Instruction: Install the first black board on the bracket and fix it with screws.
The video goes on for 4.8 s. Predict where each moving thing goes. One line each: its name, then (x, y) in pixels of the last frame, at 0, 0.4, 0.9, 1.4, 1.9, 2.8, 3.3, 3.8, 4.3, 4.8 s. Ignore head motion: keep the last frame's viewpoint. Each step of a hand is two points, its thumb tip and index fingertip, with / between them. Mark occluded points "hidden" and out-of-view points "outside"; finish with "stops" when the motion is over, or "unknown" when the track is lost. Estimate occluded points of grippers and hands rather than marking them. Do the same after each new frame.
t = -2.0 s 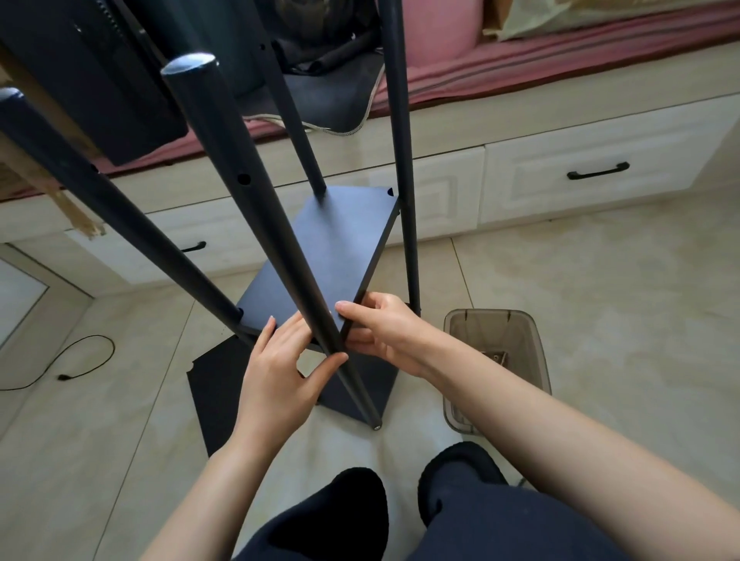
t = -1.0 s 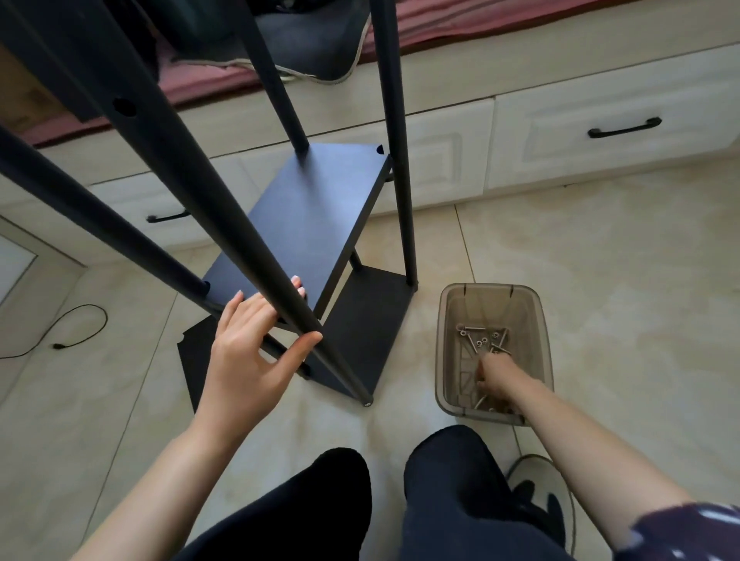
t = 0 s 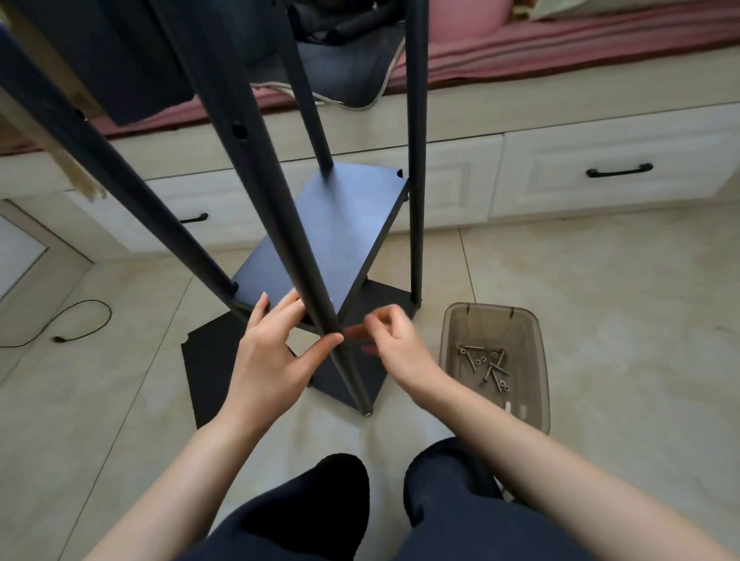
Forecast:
black shelf rack: (327, 239) (312, 234) (227, 251) (159, 332) (167, 363) (178, 367) stops
small silver nut: hidden hidden hidden (220, 359) (211, 381) (203, 407) (192, 416) hidden hidden hidden
left hand: (339, 336)/(332, 300) (327, 327)/(313, 295) (233, 317)/(223, 289) (152, 390)/(154, 374) (155, 415)/(165, 405) (157, 441)/(170, 433) stops
right hand: (368, 313)/(363, 319) (334, 318)/(334, 328) (295, 318)/(294, 326) (221, 363)/(219, 364) (210, 381)/(209, 383) (206, 408)/(202, 410) (189, 415)/(187, 418) (186, 422)/(182, 430) stops

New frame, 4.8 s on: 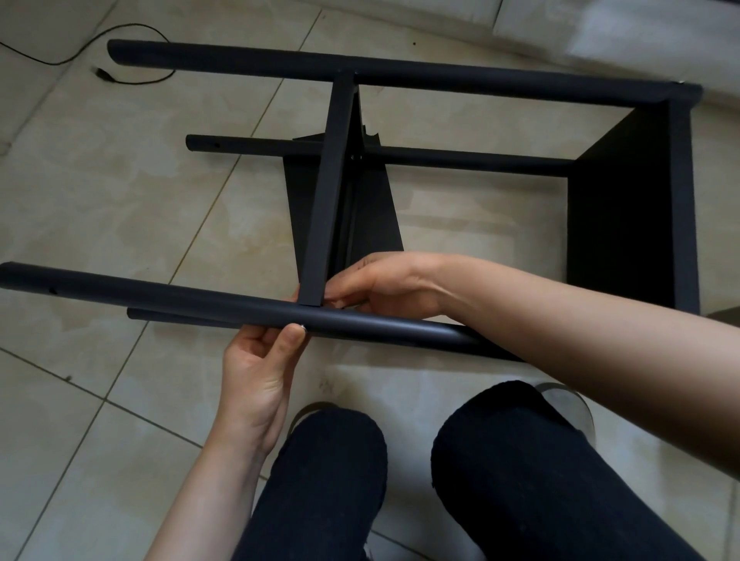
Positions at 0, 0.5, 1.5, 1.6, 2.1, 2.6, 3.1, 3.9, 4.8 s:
right hand: (318, 296)/(321, 311) (321, 298)/(316, 307) (334, 273)/(342, 286) (334, 277)/(344, 290) (334, 294)/(329, 298) (323, 286)/(320, 294) (321, 290)/(326, 304) (318, 290)/(332, 305) (318, 294)/(337, 307)

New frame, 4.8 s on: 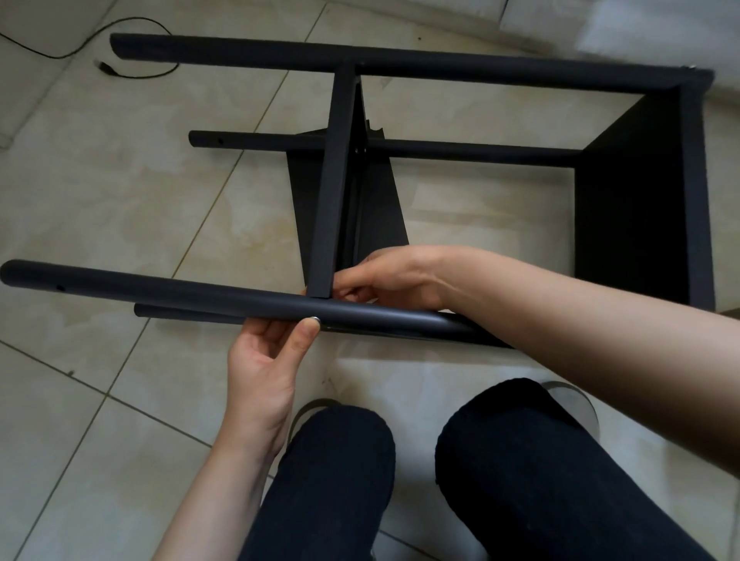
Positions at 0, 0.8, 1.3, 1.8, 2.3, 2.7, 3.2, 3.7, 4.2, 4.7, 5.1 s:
black shelf rack: (338, 193) (338, 193) (337, 192) (339, 193) (339, 202) (352, 198) (380, 149) hidden hidden hidden hidden
left hand: (316, 325)/(303, 296) (315, 321)/(303, 293) (317, 323)/(302, 294) (313, 325)/(301, 294) (280, 300)/(291, 285) (272, 264)/(273, 260) (278, 183)/(279, 176) unknown
right hand: (321, 289)/(340, 302) (327, 288)/(338, 301) (325, 289)/(338, 295) (323, 290)/(331, 301) (361, 300)/(364, 315) (396, 312)/(383, 300) (427, 277)/(413, 254) (738, 266)/(657, 229) unknown

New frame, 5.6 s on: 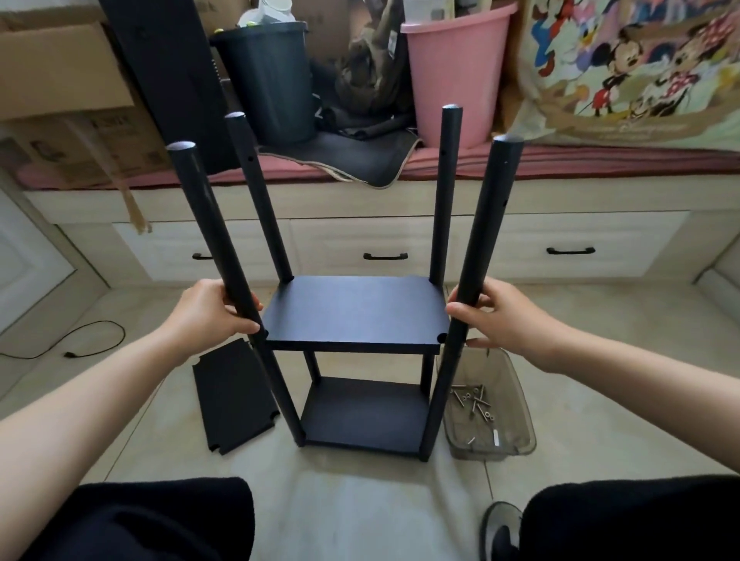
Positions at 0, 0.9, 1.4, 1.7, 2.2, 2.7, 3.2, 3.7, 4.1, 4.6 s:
black shelf rack: (356, 310) (353, 321) (353, 324) (352, 325) (353, 322) (348, 315) (363, 315) (365, 314) (361, 315) (349, 316)
left hand: (258, 329)/(256, 310) (413, 366)/(439, 310) (401, 363)/(415, 314) (420, 369)/(417, 316) (444, 370)/(419, 326) (439, 353)/(413, 318) (435, 352)/(413, 325) (437, 352)/(414, 323) (438, 352)/(414, 324) (445, 356)/(422, 318)
right hand: (448, 302)/(452, 305) (439, 329)/(440, 330) (450, 329)/(452, 329) (436, 322)/(444, 323) (437, 321)/(442, 315) (491, 384)/(487, 382) (484, 402)/(482, 397) (486, 405)/(479, 404) (488, 409)/(480, 407) (495, 374)/(483, 365)

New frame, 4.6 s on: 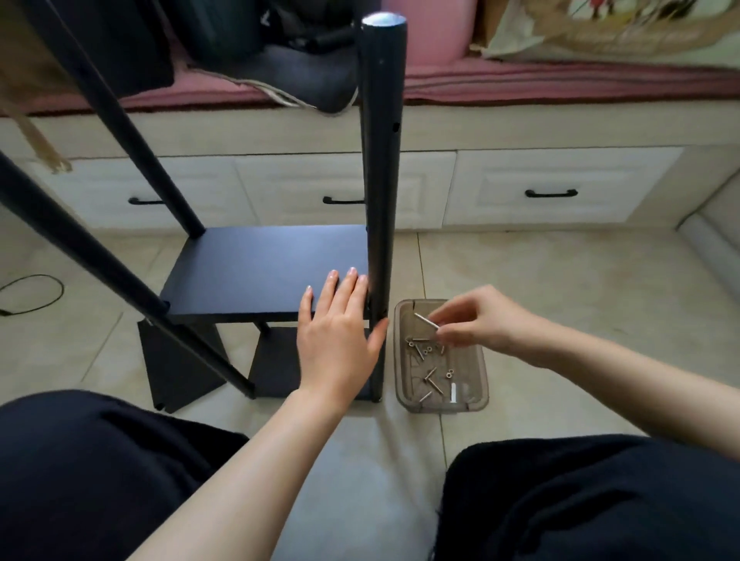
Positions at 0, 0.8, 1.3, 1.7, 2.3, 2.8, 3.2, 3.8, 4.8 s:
long silver screw: (427, 320) (397, 325) (394, 322) (394, 323) (394, 325) (397, 326) (394, 324) stops
left hand: (384, 316)/(362, 273) (349, 314)/(344, 326) (364, 312)/(373, 310) (369, 310)/(376, 310) stops
right hand: (439, 335)/(427, 325) (402, 342)/(401, 337) (397, 339)/(395, 335) (399, 339)/(395, 335) (400, 343)/(395, 338) (404, 343)/(401, 341) (400, 335)/(392, 334) (394, 331)/(397, 332) (399, 329)/(398, 332)

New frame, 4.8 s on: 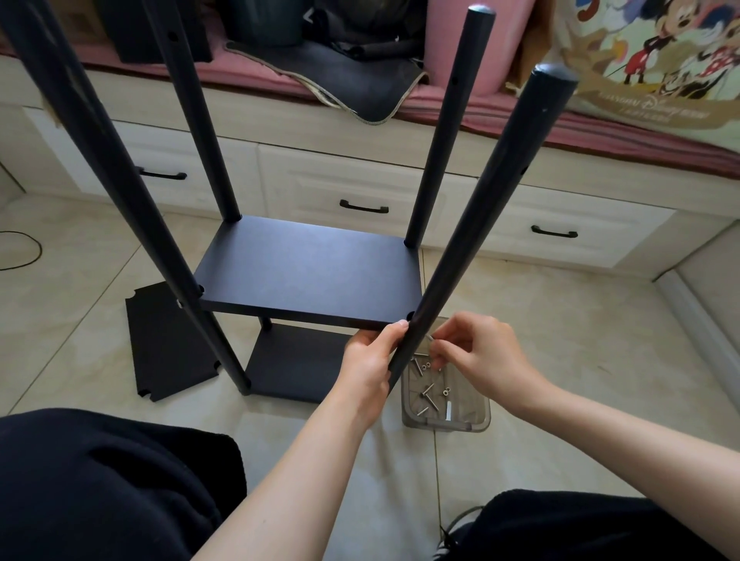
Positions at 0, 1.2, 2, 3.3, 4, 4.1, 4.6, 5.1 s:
left hand: (405, 323)/(409, 325) (404, 325)/(408, 326) (404, 321)/(409, 323) (399, 326)/(396, 329) (397, 325)/(399, 325) (396, 326)/(399, 326) (394, 328)/(396, 327) (391, 328)/(390, 328)
right hand: (436, 344)/(438, 348) (432, 345)/(436, 344) (421, 343)/(416, 321) (415, 341)/(417, 311) (414, 343)/(407, 304) (412, 343)/(406, 303) (411, 339)/(401, 307) (403, 341)/(395, 284)

